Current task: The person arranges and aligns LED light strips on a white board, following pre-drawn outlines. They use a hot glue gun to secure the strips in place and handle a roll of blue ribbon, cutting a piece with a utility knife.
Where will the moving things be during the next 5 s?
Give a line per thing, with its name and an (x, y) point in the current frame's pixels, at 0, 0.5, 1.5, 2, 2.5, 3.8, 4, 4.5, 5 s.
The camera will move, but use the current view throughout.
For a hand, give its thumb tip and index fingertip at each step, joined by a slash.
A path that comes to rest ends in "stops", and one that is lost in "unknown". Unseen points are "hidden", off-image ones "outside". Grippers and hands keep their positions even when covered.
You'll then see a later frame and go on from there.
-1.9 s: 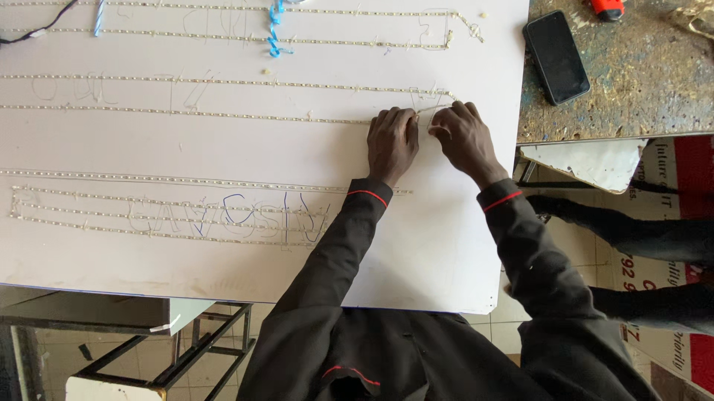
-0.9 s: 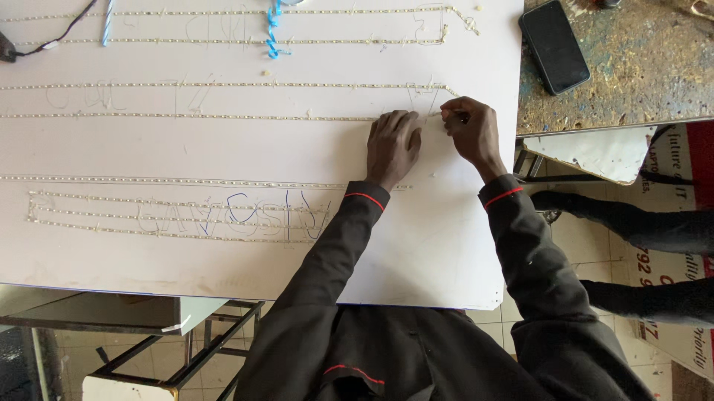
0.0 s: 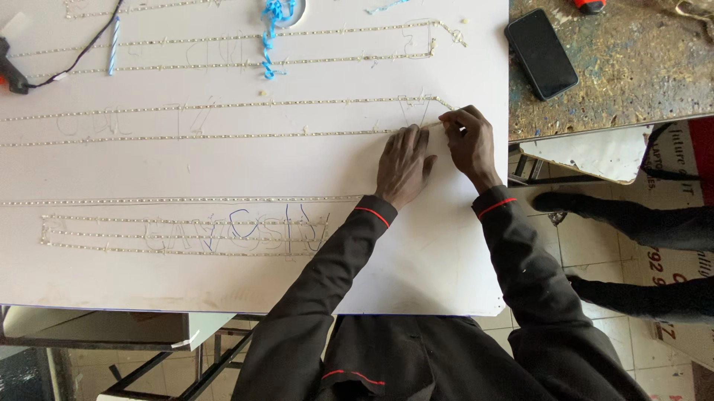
LED strip with bent end: (435, 125) (428, 117) stops
left hand: (434, 158)/(426, 130) (440, 156)/(426, 126) (441, 153)/(429, 125) (440, 150)/(429, 121) (441, 151)/(429, 123) (438, 151)/(426, 124) (436, 150)/(429, 115) (432, 150)/(428, 124) (344, 121)/(344, 105)
right hand: (447, 123)/(443, 118) (433, 107)/(429, 109) (435, 110)/(435, 105) (445, 114)/(435, 102) (443, 101)/(441, 102) (442, 115)/(431, 111) (446, 116)/(432, 106) (439, 124)/(430, 104) (384, 148)/(382, 140)

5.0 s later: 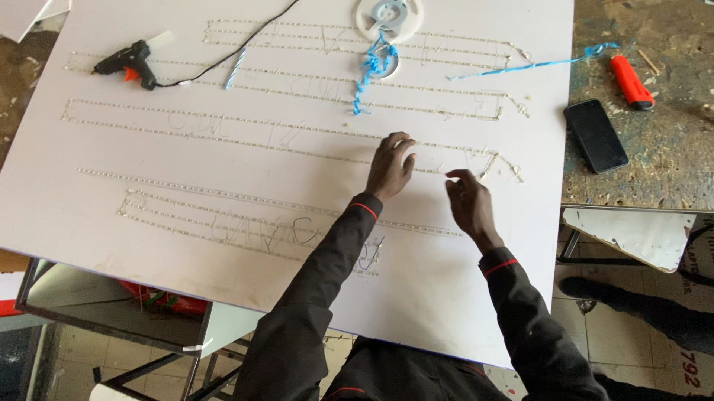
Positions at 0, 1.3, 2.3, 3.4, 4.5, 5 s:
white plastic LED strip reel: (389, 13) (389, 13) (182, 90) (187, 103) stops
tangled blue backing ribbon: (370, 67) (385, 88) (287, 110) (273, 131) stops
long LED strip from the reel: (393, 67) (407, 98) (370, 109) (339, 149) (434, 152) (433, 153)
left hand: (413, 156)/(416, 143) (397, 111)/(404, 105) (199, 84)/(183, 78) (219, 69)/(198, 49) (441, 153)/(434, 157) (442, 155)/(435, 158)
right hand: (448, 183)/(447, 176) (414, 91)/(418, 90) (503, 107)/(505, 111) (431, 140)/(432, 143) (497, 162)/(498, 161) (498, 165)/(500, 163)

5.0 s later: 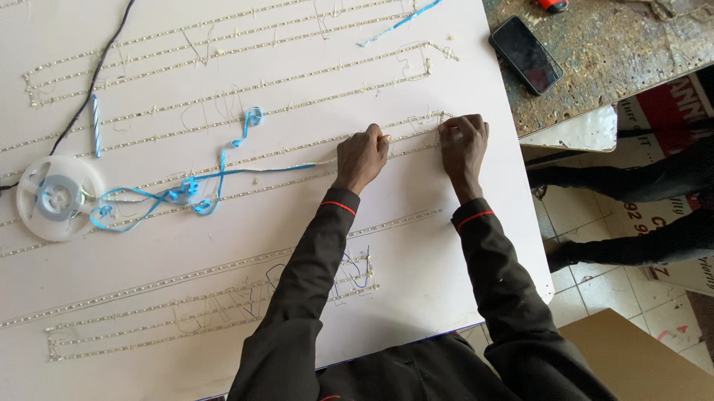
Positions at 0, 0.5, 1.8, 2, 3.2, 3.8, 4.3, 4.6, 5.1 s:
long LED strip from the reel: (377, 143) (375, 140) (351, 149) (309, 153) (272, 163) (248, 172) (240, 176) stops
left hand: (386, 139)/(379, 144) (381, 136)/(372, 141) (341, 147)/(338, 154) (266, 164)/(264, 175) (180, 196)/(181, 180) (220, 176)/(215, 183) (212, 183)/(204, 190) (214, 186)/(204, 193) (209, 185)/(196, 194)
right hand: (444, 127)/(445, 126) (450, 152)/(444, 131) (401, 161)/(384, 143) (396, 156)/(382, 138) (404, 167)/(388, 141) (398, 169)/(382, 145) stops

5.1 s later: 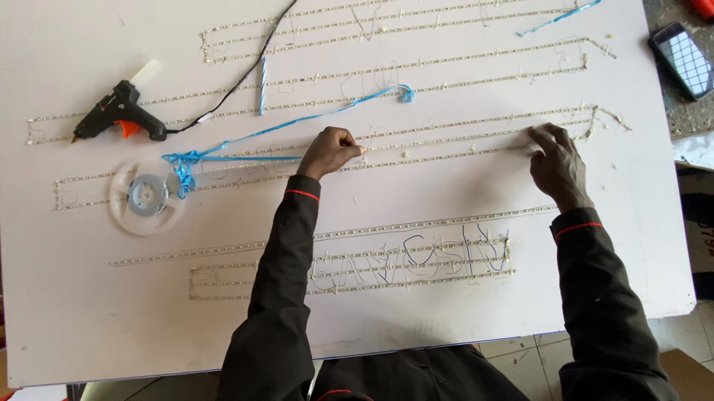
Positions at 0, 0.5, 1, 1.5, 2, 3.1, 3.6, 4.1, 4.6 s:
white plastic LED strip reel: (147, 195) (147, 195) (147, 195) (147, 195) (147, 195) (147, 195) (163, 198) (170, 198) (147, 215)
tangled blue backing ribbon: (184, 164) (184, 164) (184, 164) (184, 164) (184, 164) (184, 164) (152, 163) (165, 162) (178, 177)
long LED strip from the reel: (385, 148) (383, 148) (382, 148) (381, 148) (386, 147) (309, 154) (294, 156) (271, 149) (250, 155)
left hand: (364, 149)/(351, 156) (360, 151)/(356, 153) (361, 152)/(358, 153) (360, 151)/(360, 152) (359, 150)/(359, 151) (194, 162)/(194, 178) (137, 155)/(115, 129) (204, 212)/(180, 195) (142, 234)/(149, 222)
right hand: (542, 156)/(529, 130) (535, 154)/(536, 129) (537, 154)/(535, 132) (407, 156)/(414, 149) (398, 173)/(411, 141) (374, 159)/(374, 140) (373, 164)/(370, 143) (265, 185)/(252, 173) (198, 188)/(204, 190)

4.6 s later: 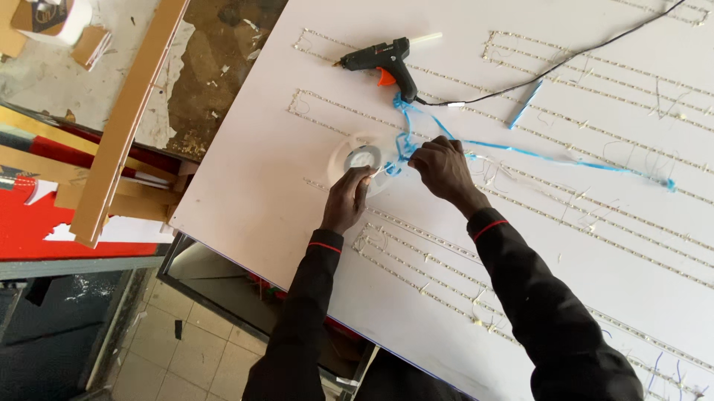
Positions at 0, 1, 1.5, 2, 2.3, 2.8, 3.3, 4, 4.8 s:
white plastic LED strip reel: (364, 162) (366, 186) (352, 171) (292, 142) (283, 155) (237, 156) (260, 171) stops
tangled blue backing ribbon: (406, 145) (449, 175) (464, 180) (457, 191) (454, 196) (396, 168) (379, 202) (386, 204) (370, 162)
long LED strip from the reel: (496, 165) (523, 181) (520, 193) (514, 198) (522, 204) (491, 187) (494, 190) (505, 171) (505, 191)
left hand: (366, 179)/(376, 171) (350, 184)/(347, 185) (336, 174)/(330, 161) (287, 155)/(269, 150) (265, 165)/(253, 159) (232, 167)/(219, 167) (244, 179)/(204, 179) (494, 179)/(489, 160) (430, 175)/(432, 157)
right hand: (413, 162)/(417, 167) (465, 156)/(460, 165) (486, 176)/(483, 184) (483, 191)/(476, 180) (499, 192)/(489, 186) (496, 194)/(497, 195) (508, 190)/(507, 175) (504, 157)/(504, 157) (558, 218)/(557, 210)

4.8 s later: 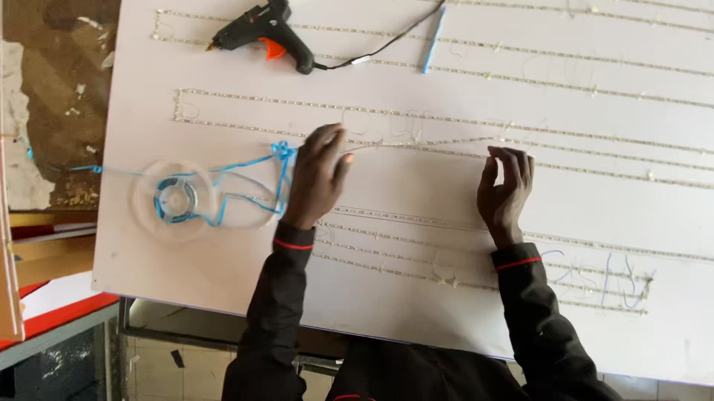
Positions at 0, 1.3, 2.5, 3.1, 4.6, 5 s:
tangled blue backing ribbon: (281, 159) (291, 173) (291, 173) (291, 173) (111, 147) outside
long LED strip from the reel: (435, 143) (425, 132) (414, 137) (397, 131) (269, 129) (247, 128)
left hand: (351, 153)/(348, 132) (303, 115)/(297, 116) (308, 122)/(303, 124) (307, 121)/(303, 123) (99, 113)/(114, 122) (214, 132)/(205, 102)
right hand: (492, 157)/(489, 149) (524, 163)/(534, 142) (513, 163)/(516, 148) (467, 156)/(477, 146) (306, 149)/(300, 135) (285, 148)/(273, 125)

